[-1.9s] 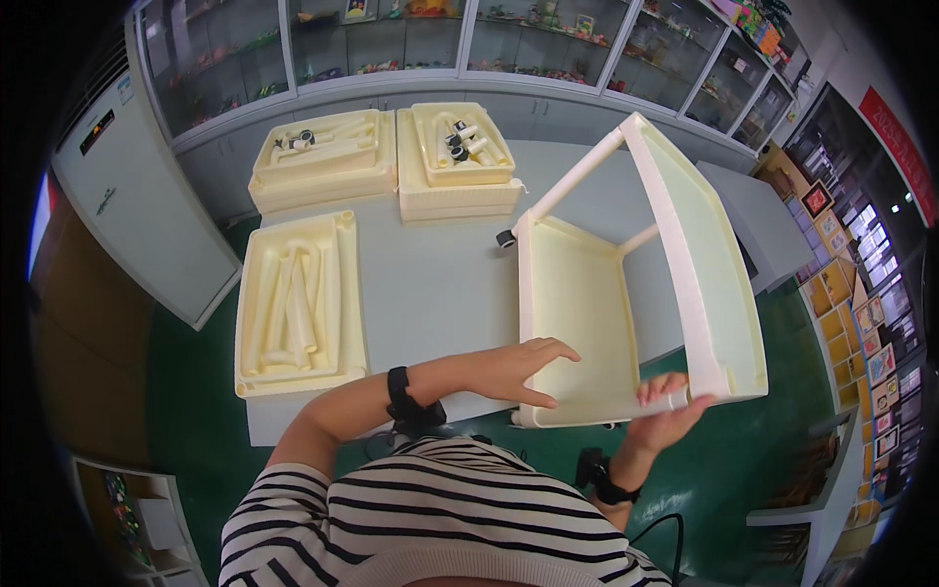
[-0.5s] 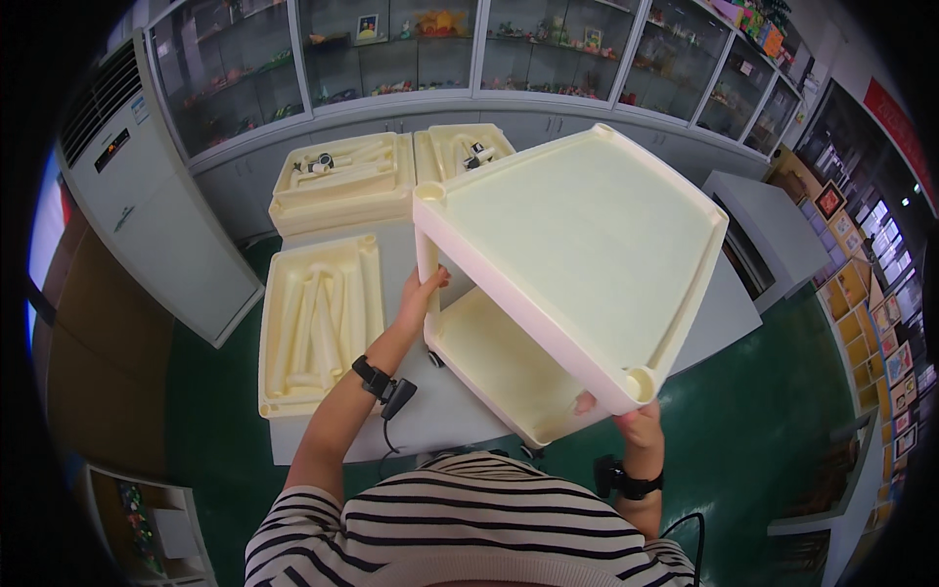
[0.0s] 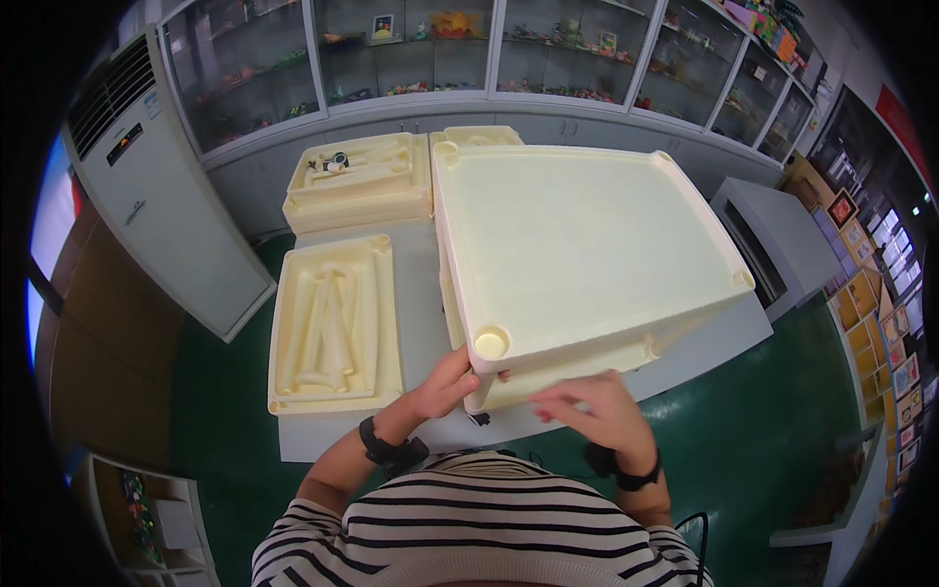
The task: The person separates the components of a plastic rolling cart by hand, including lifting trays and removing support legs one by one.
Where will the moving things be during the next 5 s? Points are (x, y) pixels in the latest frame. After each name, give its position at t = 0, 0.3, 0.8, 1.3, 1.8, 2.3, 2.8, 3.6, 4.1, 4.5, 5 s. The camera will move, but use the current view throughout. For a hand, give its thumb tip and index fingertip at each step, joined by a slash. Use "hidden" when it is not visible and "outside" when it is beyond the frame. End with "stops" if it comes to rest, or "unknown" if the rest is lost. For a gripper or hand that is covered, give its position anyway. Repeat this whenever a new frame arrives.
flat cream cart top tray: (587, 249) (575, 252) (577, 256) (583, 224) (609, 215) (610, 245) (593, 258) (578, 258) (577, 256) (583, 233) (347, 148)
cream cart base tray with wheels: (558, 374) (537, 386) (536, 392) (581, 368) stops
cream plastic support leg: (475, 393) (447, 388) (444, 403) (434, 372) (494, 350) (519, 373) (507, 373) (465, 385) stops
cream plastic support leg: (678, 333) hidden hidden hidden hidden hidden (714, 367) stops
left hand: (478, 376)/(504, 357) (449, 366)/(471, 363) (439, 374)/(467, 364) (446, 353)/(472, 358) (507, 346)/(518, 349) (493, 341)/(506, 334) (465, 331)/(480, 334) (417, 348)/(442, 331) (404, 276)/(429, 274) (422, 247)/(452, 241) (186, 358)/(205, 285)
right hand: (554, 396)/(553, 386) (605, 353)/(633, 316) (589, 357)/(633, 334) (644, 330)/(676, 297) (689, 302)/(710, 278) (638, 312)/(680, 303) (763, 317)/(774, 303) (761, 338)/(756, 299) (766, 335)/(754, 305) (774, 310)/(762, 295) (543, 378)/(552, 309)

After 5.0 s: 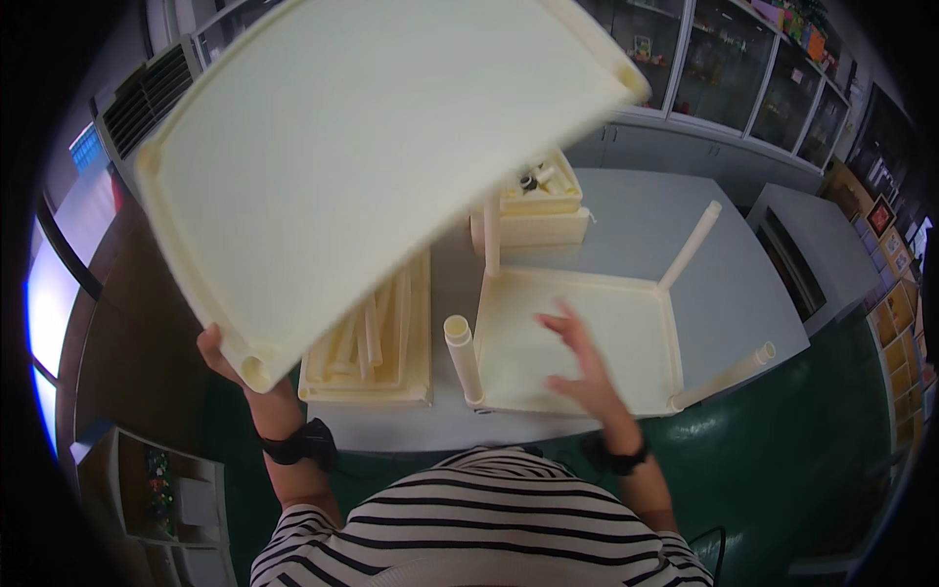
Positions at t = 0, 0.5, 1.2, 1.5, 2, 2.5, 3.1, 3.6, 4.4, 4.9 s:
flat cream cart top tray: (367, 154) (250, 297) (206, 374) (186, 391) (198, 394) (231, 371) (333, 332) (377, 334) stops
cream cart base tray with wheels: (575, 342) (591, 334) (657, 293) stops
cream tray stack holding tubes: (367, 338) (367, 338) (367, 338) (367, 338) (374, 328) (426, 348) (495, 362) (512, 363) (515, 366) (418, 321)
cream plastic support leg: (464, 360) (514, 355) (655, 314) stops
cream plastic support leg: (726, 377) (737, 357) (770, 297) stops
cream plastic support leg: (491, 238) (513, 221) (611, 203) stops
cream plastic support leg: (691, 245) (695, 238) (731, 215) stops
black and white caster wheel: hidden (494, 404) (601, 365) stops
left hand: (211, 332)/(233, 271) (216, 449)/(214, 416) (207, 523)/(198, 495) (198, 512)/(191, 489) (201, 482)/(193, 465) (223, 454)/(218, 440) (323, 398)/(326, 394) (410, 419)/(420, 430) (458, 407)/(448, 398) (359, 360)/(349, 350)
right hand: (548, 375)/(561, 307) (499, 367)/(503, 353) (690, 323)/(704, 315) (451, 366)/(453, 349) (450, 355)/(458, 348) (512, 372)/(519, 372) (568, 403)/(574, 400) (586, 405)/(587, 401) (598, 412)/(594, 412) (512, 357)/(513, 361)

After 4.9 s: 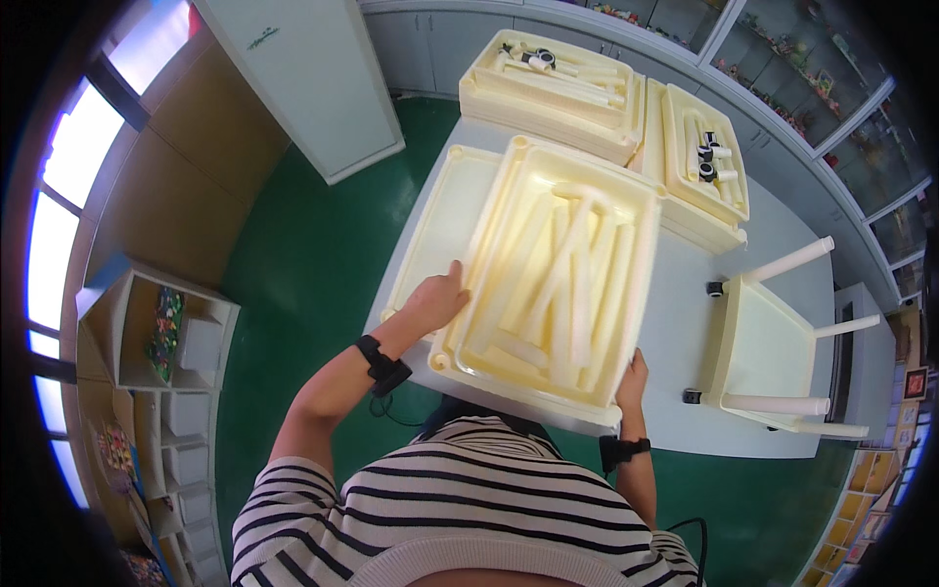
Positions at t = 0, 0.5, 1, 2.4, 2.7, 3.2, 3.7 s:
cream cart base tray with wheels: (763, 352) (763, 352) (763, 352) (763, 352) (761, 362) (705, 367) (647, 338)
cream tray stack holding tubes: (552, 279) (481, 243) (483, 246) (483, 213) stops
cream plastic support leg: (773, 404) (773, 404) (773, 404) (773, 404) (763, 404) (648, 387) (576, 375)
cream plastic support leg: (833, 430) (833, 430) (833, 430) (833, 430) (827, 433) (795, 463) (765, 460)
cream plastic support leg: (789, 261) (789, 261) (789, 261) (789, 261) (784, 272) (690, 229) (627, 194)
cream plastic support leg: (847, 326) (847, 326) (847, 326) (847, 326) (843, 334) (818, 337) (793, 313)
left hand: (464, 296)/(453, 276) (405, 262)/(393, 251) (407, 271)/(403, 252) (334, 324)/(337, 319) (451, 414)/(455, 411) (651, 422)/(669, 387) (599, 398)/(580, 391)
right hand: (622, 351)/(618, 353) (551, 306)/(556, 314) (550, 321)/(559, 330) (728, 429)/(740, 420) (761, 401)/(775, 394) (618, 386)/(622, 372) (623, 355)/(647, 331)

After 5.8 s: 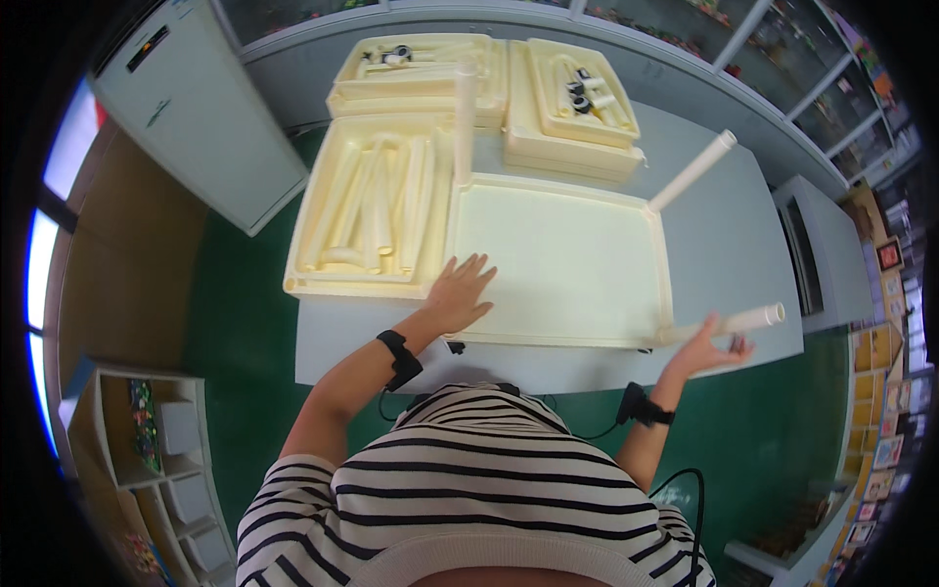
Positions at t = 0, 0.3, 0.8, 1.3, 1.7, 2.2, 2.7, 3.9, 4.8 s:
cream plastic support leg: (726, 324) (725, 314) (731, 302) (726, 326) (730, 314) (735, 300) (523, 286) hidden hidden
left hand: (489, 303)/(494, 267) (482, 304)/(489, 268) (480, 306)/(488, 270) (480, 308)/(488, 272) (478, 307)/(489, 271) (482, 310)/(490, 273) (493, 299)/(507, 236) (478, 86)/(465, 67) (476, 86)/(467, 107)
right hand: (717, 315)/(745, 338) (702, 302)/(703, 311) (699, 312)/(706, 319) (711, 312)/(704, 320) (706, 329)/(713, 329) (716, 285)/(718, 298) (562, 299)/(571, 288) (535, 307)/(538, 262) (494, 269)/(502, 221)

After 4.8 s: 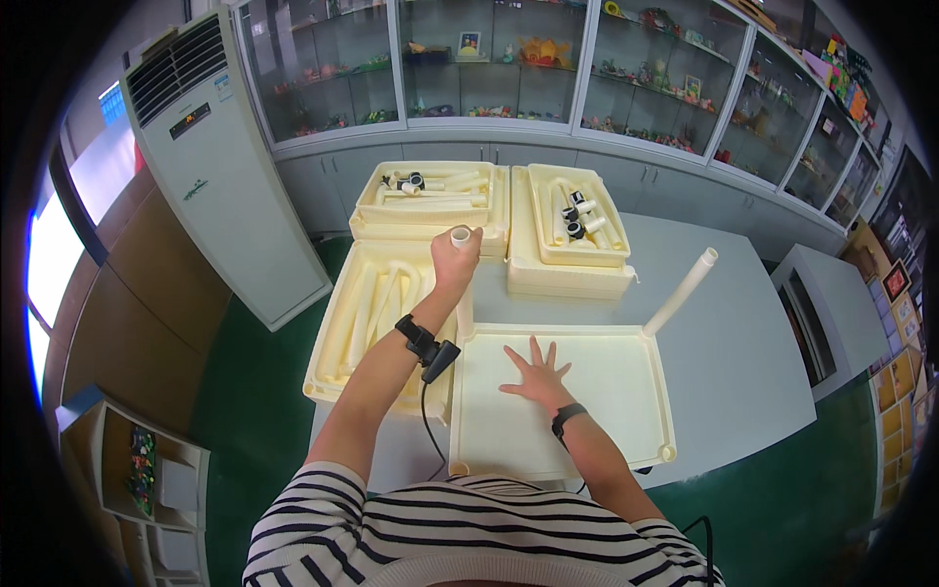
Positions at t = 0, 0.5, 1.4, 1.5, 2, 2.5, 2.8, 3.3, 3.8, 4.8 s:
cream plastic support leg: (462, 282) (460, 287) (459, 288) (459, 295) (392, 325) (366, 321) stops
left hand: (481, 231)/(474, 251) (477, 245)/(471, 263) (477, 262)/(467, 270) (475, 272)/(463, 276) (421, 324)/(415, 308) (435, 380)/(450, 360) (489, 422)/(489, 390) stops

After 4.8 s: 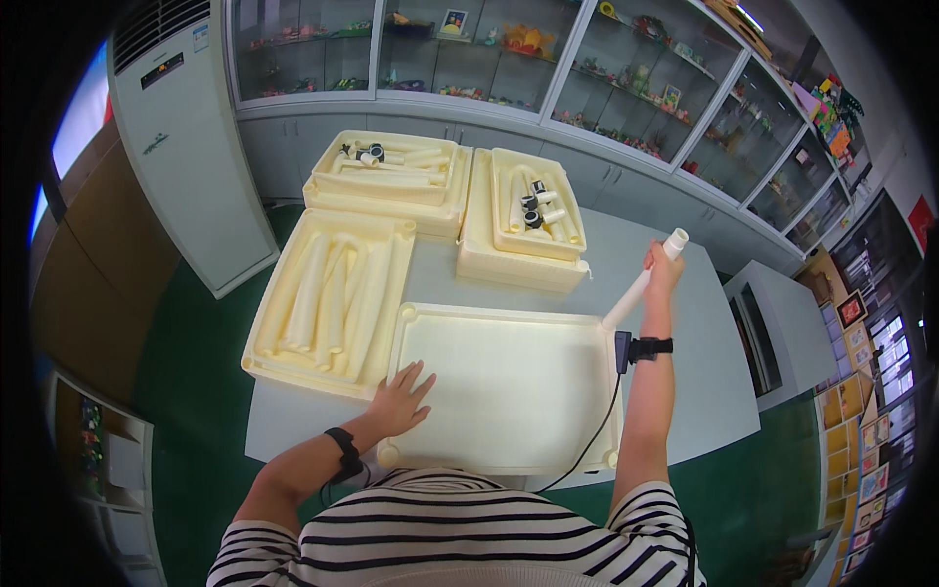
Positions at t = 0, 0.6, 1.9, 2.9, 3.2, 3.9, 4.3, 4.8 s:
cream plastic support leg: (644, 282) (515, 344) hidden hidden hidden hidden hidden hidden
black and white caster wheel: hidden hidden hidden (387, 437) (389, 451) (372, 446) (390, 454) (377, 457)
left hand: (426, 410)/(430, 378) (425, 380)/(437, 363) (405, 346)/(393, 317) (388, 411)/(401, 413) (392, 423)/(393, 417) (385, 436)/(378, 441) (394, 460)/(389, 457) (383, 457)/(379, 453)
right hand: (644, 243)/(648, 256) (499, 358)/(515, 350) (600, 413)/(601, 415) (613, 449)/(604, 440) (620, 451)/(610, 443) (457, 433)/(458, 406) (457, 432)/(458, 406) unknown

